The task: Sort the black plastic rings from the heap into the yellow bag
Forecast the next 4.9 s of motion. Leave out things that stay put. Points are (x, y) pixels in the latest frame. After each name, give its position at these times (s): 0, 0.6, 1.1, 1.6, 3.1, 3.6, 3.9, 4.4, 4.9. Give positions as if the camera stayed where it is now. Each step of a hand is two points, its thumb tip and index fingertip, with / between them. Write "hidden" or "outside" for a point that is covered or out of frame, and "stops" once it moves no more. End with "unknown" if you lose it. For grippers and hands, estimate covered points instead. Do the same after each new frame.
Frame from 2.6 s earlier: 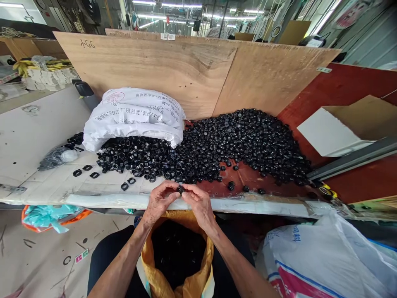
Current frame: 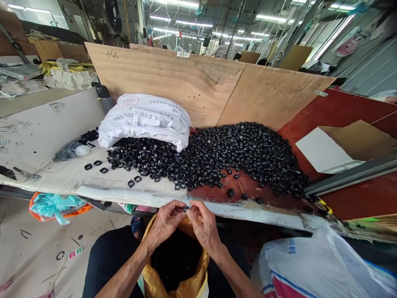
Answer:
black plastic ring: (185, 208) (185, 219) (183, 220) hidden hidden hidden hidden hidden hidden
left hand: (186, 212)/(187, 209) (186, 223)/(188, 218) (179, 225)/(185, 218) (179, 188)/(176, 183) (181, 192)/(181, 187) stops
right hand: (188, 208)/(188, 209) (188, 214)/(186, 223) (185, 220)/(186, 226) (200, 191)/(200, 186) (184, 191)/(183, 190) (182, 189)/(182, 191) (183, 190)/(179, 188) stops

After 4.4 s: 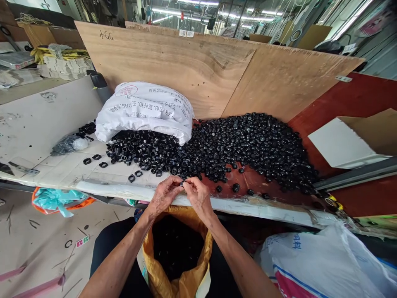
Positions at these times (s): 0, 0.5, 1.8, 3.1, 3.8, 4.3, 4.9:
black plastic ring: (184, 181) (182, 182) (185, 225) hidden hidden hidden hidden
left hand: (183, 187)/(183, 184) (183, 186)/(183, 183) (186, 204)/(185, 202) (191, 188)/(194, 183) (193, 190)/(191, 185) stops
right hand: (185, 183)/(183, 183) (185, 184)/(182, 183) (203, 200)/(204, 199) (199, 189)/(199, 185) (196, 188)/(193, 184) (196, 188)/(195, 186) (196, 188)/(194, 191)

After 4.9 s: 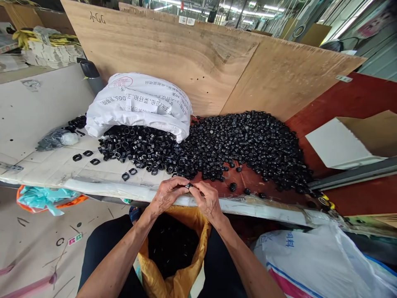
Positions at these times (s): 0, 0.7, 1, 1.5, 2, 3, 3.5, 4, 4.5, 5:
black plastic ring: (188, 186) (189, 186) (189, 194) (186, 213) (190, 225) hidden hidden hidden hidden hidden
left hand: (189, 189)/(190, 186) (189, 189)/(189, 187) (190, 197)/(189, 195) (185, 217)/(183, 212) (185, 227)/(192, 223) (182, 184)/(182, 181) (182, 187)/(182, 182) (181, 187)/(185, 181) (183, 189)/(183, 180) (183, 187)/(184, 184)
right hand: (192, 187)/(190, 191) (192, 189)/(190, 187) (193, 196)/(190, 195) (190, 210)/(188, 216) (188, 221)/(192, 226) (199, 182)/(204, 168) (194, 190)/(190, 185) (196, 185)/(192, 182) (190, 188)/(186, 183) (191, 188)/(190, 183)

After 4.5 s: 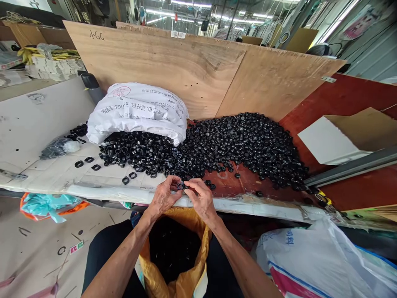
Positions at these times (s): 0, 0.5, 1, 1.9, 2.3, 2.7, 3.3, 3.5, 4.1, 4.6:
black plastic ring: (181, 186) (185, 185) (183, 185) (182, 185) (180, 186) (181, 185) (180, 204) (178, 214) hidden hidden
left hand: (181, 190)/(181, 182) (181, 188)/(182, 186) (182, 189)/(181, 183) (181, 188)/(181, 184) (181, 189)/(181, 186) (181, 188)/(180, 184) (179, 208)/(180, 204) (176, 217)/(181, 214) (174, 184)/(174, 186) (174, 188)/(176, 181)
right hand: (188, 189)/(184, 184) (189, 188)/(187, 185) (186, 189)/(186, 186) (186, 182)/(182, 183) (184, 182)/(182, 191) (184, 185)/(184, 192) (181, 207)/(181, 206) (181, 213)/(182, 217) (186, 189)/(183, 185) (182, 187)/(181, 183)

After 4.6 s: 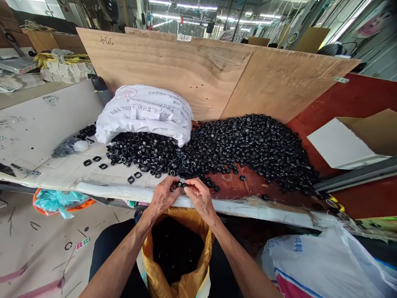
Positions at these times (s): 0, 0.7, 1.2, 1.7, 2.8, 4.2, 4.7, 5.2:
black plastic ring: (177, 185) (180, 185) (180, 187) (180, 186) (184, 214) hidden hidden hidden
left hand: (177, 188)/(180, 181) (181, 190)/(180, 184) (181, 190)/(182, 186) (180, 189)/(180, 185) (180, 215)/(184, 212) (177, 189)/(178, 180) (176, 185)/(176, 180) (177, 185)/(176, 182)
right hand: (186, 188)/(184, 184) (184, 187)/(183, 182) (183, 186)/(184, 193) (185, 186)/(185, 194) (187, 204)/(191, 217) (198, 188)/(197, 184) (181, 186)/(181, 182) (180, 183)/(179, 190)

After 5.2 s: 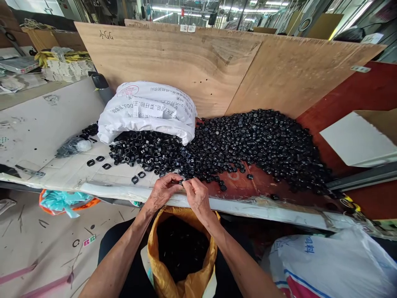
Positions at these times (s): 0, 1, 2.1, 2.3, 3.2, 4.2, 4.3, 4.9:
black plastic ring: (182, 181) (184, 179) (180, 183) (180, 183) (183, 184) (190, 214) (192, 225) hidden
left hand: (183, 185)/(182, 181) (183, 186)/(183, 183) (180, 187)/(179, 184) (181, 187)/(179, 184) (183, 186)/(183, 184) (187, 212)/(188, 210) (187, 195)/(183, 192) (189, 186)/(189, 180)
right hand: (185, 182)/(184, 190) (187, 183)/(185, 179) unknown

